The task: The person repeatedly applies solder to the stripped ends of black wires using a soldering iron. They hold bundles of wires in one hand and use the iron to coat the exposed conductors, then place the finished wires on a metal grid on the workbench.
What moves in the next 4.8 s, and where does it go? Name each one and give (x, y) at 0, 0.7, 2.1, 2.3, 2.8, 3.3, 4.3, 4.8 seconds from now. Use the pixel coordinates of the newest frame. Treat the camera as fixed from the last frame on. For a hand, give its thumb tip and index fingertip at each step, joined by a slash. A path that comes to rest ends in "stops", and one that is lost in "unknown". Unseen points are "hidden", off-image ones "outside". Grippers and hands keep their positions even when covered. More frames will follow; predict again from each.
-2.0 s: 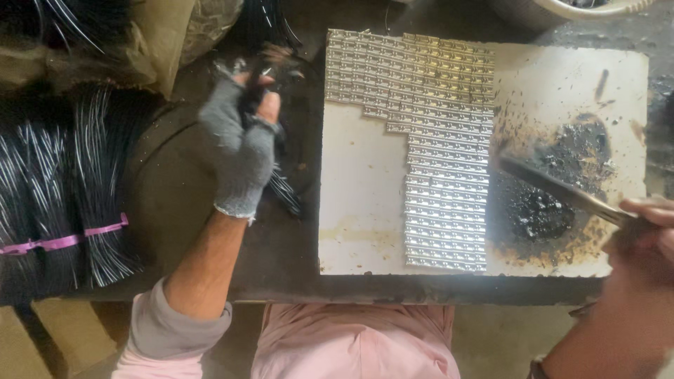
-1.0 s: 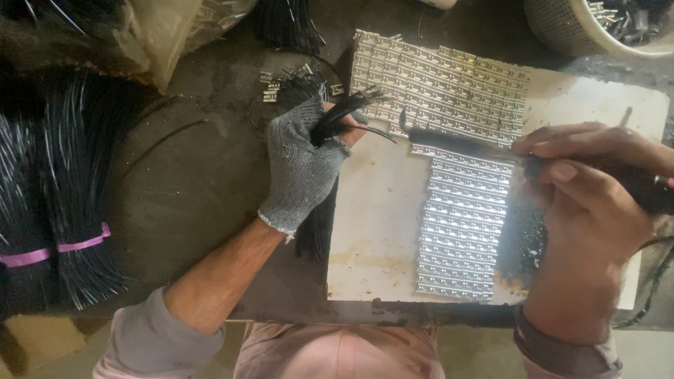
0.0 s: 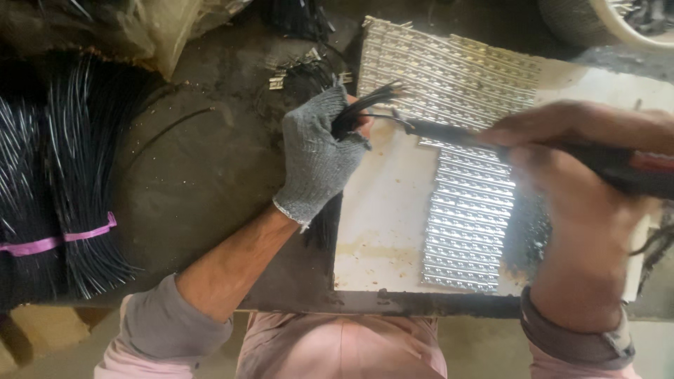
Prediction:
black and red soldering iron: (548, 156) outside (562, 156) (559, 150) (560, 144) outside (577, 261) (523, 232)
small bunch of black wires with metal terminals: (337, 126) (315, 117) (349, 127) (350, 128) (348, 126) (341, 124) (332, 162) (339, 162)
left hand: (368, 119)/(364, 117) (347, 111)/(339, 114) (389, 119)/(372, 119) (385, 119)/(373, 118) (384, 113)/(373, 112) (372, 114)/(363, 113) (365, 160)/(357, 158) (371, 161)/(362, 159)
right hand: (526, 143)/(512, 125) outside (580, 149)/(563, 140) (574, 137)/(557, 136) (563, 133)/(550, 120) outside (583, 258)/(602, 252) (533, 225)/(517, 226)

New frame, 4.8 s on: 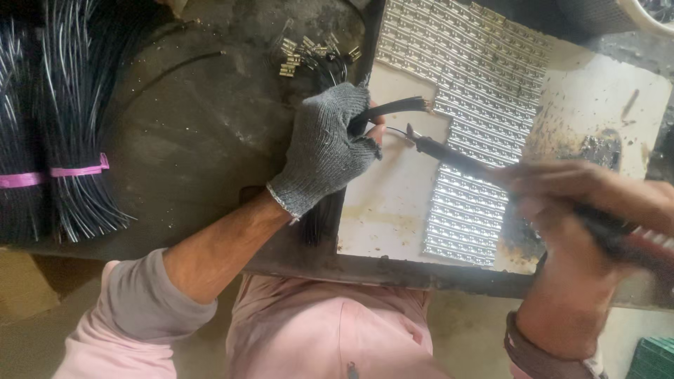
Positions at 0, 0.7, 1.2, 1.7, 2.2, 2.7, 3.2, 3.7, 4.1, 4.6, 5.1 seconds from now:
black and red soldering iron: (535, 194) (627, 269) outside (655, 281) (606, 185) (577, 144) (574, 132) outside (655, 288) (638, 259) (606, 182)
small bunch of black wires with metal terminals: (348, 126) (342, 123) (240, 120) (339, 144) (367, 109) (374, 112) (375, 111) (375, 107) (249, 93) (370, 140) (375, 115)
left hand: (381, 127)/(372, 125) (369, 123)/(367, 124) (252, 118)/(251, 140) (365, 138)/(367, 138) (402, 92)/(401, 94) (404, 99)/(404, 93) (399, 99)/(401, 96) (399, 91)/(401, 90) (274, 84)/(273, 69) (399, 135)/(399, 135) (413, 95)/(406, 96)
right hand: (546, 186)/(528, 189) outside/(663, 291) outside outside/(663, 282) (631, 188)/(622, 196) (597, 139)/(581, 135) (593, 113)/(576, 112) outside outside/(660, 281) (659, 265)/(651, 259) (634, 176)/(616, 173)

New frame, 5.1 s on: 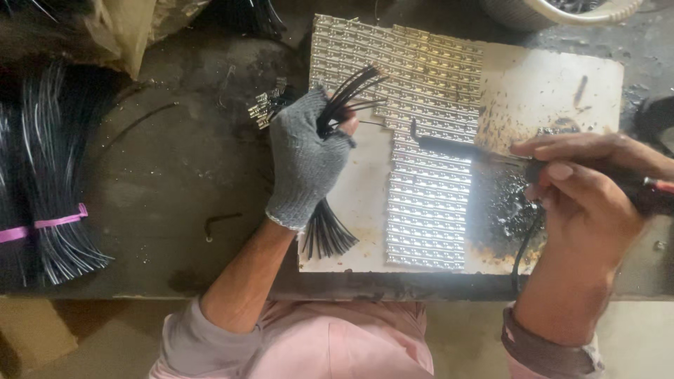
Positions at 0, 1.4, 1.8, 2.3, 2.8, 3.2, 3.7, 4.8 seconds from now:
black and red soldering iron: (546, 171) (670, 275) (632, 270) (613, 234) (529, 148) (507, 123) (477, 168) (502, 143)
small bunch of black wires with metal terminals: (322, 137) (326, 133) (192, 143) (299, 155) (315, 128) (325, 131) (326, 129) (329, 123)
left hand: (353, 114)/(348, 116) (346, 119)/(344, 121) (223, 132)/(225, 135) (331, 138)/(335, 142) (344, 102)/(345, 102) (347, 108)/(348, 105) stops
right hand: (569, 162)/(554, 160) outside (658, 272)/(637, 260) (637, 247)/(621, 246) (547, 141)/(533, 141) (520, 117)/(513, 112) (448, 145)/(435, 147) (481, 133)/(469, 129)

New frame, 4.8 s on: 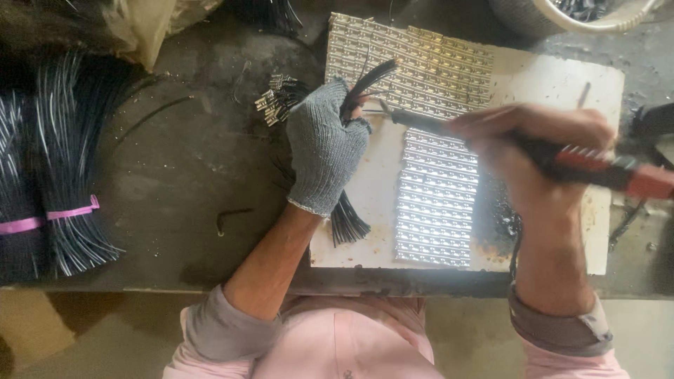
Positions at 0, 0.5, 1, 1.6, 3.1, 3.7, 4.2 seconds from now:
black and red soldering iron: (516, 145) (665, 278) (629, 267) (593, 211) (543, 117) outside outside
small bunch of black wires with metal terminals: (341, 121) (320, 124) (271, 174) (317, 131) (353, 127) (351, 118) (322, 104)
left hand: (358, 107)/(356, 105) (332, 107)/(343, 107) (287, 168)/(285, 175) (347, 121)/(350, 120) (370, 112)/(367, 114) (365, 108)/(363, 106) (340, 103)/(341, 95)
right hand: (495, 135)/(484, 131) outside (653, 267)/(630, 263) (624, 219)/(610, 217) (512, 111)/(486, 108) outside outside

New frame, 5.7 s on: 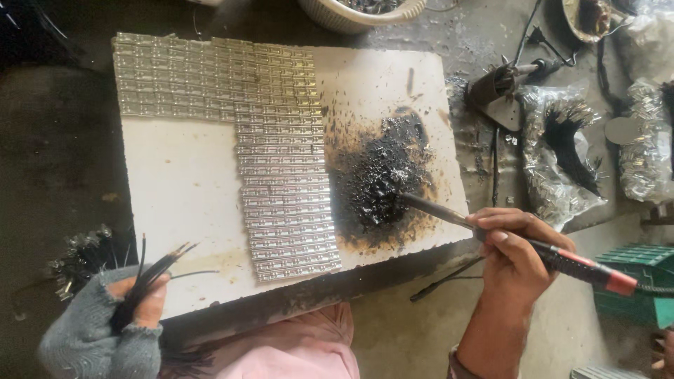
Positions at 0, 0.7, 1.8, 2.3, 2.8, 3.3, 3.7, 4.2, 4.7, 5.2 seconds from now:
black and red soldering iron: (505, 239) (506, 234) (450, 275) (369, 308) (408, 280) (502, 248) (496, 228) (395, 297) (380, 291) (382, 295)
small bunch of black wires with metal terminals: (126, 307) (146, 308) (182, 318) (193, 312) (197, 306) (17, 308) (153, 312) (195, 299) (200, 298) (194, 304)
left hand: (156, 280)/(151, 273) (183, 287)/(166, 310) (214, 291)/(215, 288) (213, 299)/(205, 300) (214, 297)/(204, 301) (112, 276)/(113, 271) (193, 286)/(190, 286) (226, 273)/(223, 268) (225, 274)/(223, 266) (223, 278)/(221, 276)
right hand: (508, 240)/(491, 228) (515, 233)/(496, 227) (471, 284)/(468, 287) (367, 301)/(377, 311) (437, 301)/(424, 289) (529, 251)/(514, 252) (523, 234)/(507, 232) (404, 283)/(413, 293) (381, 279)/(386, 284) (384, 281)/(385, 287)

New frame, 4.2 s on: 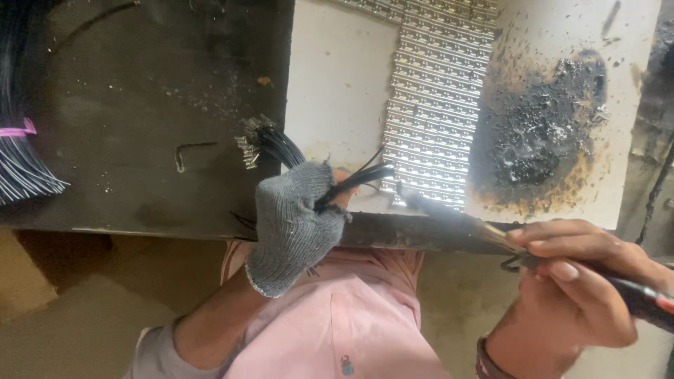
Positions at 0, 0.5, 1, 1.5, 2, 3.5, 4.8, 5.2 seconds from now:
black and red soldering iron: (537, 257) (523, 246) (527, 250) (521, 250) (515, 244) (593, 252) outside (655, 236)
small bunch of black wires with metal terminals: (318, 200) (324, 201) (316, 205) (316, 210) (323, 210) (310, 185) (322, 183) (239, 145)
left hand: (351, 185)/(349, 179) (351, 185)/(352, 176) (348, 188)/(345, 186) (341, 196)/(344, 191) (342, 196)/(349, 185) (349, 167)/(352, 165) (339, 173)/(342, 169) (256, 128)/(256, 123)
right hand: (554, 245)/(564, 258) (526, 233)/(538, 238) (531, 236)/(538, 241) (518, 238)/(529, 241) (520, 239)/(526, 247) (614, 253)/(618, 253) outside outside/(668, 232)

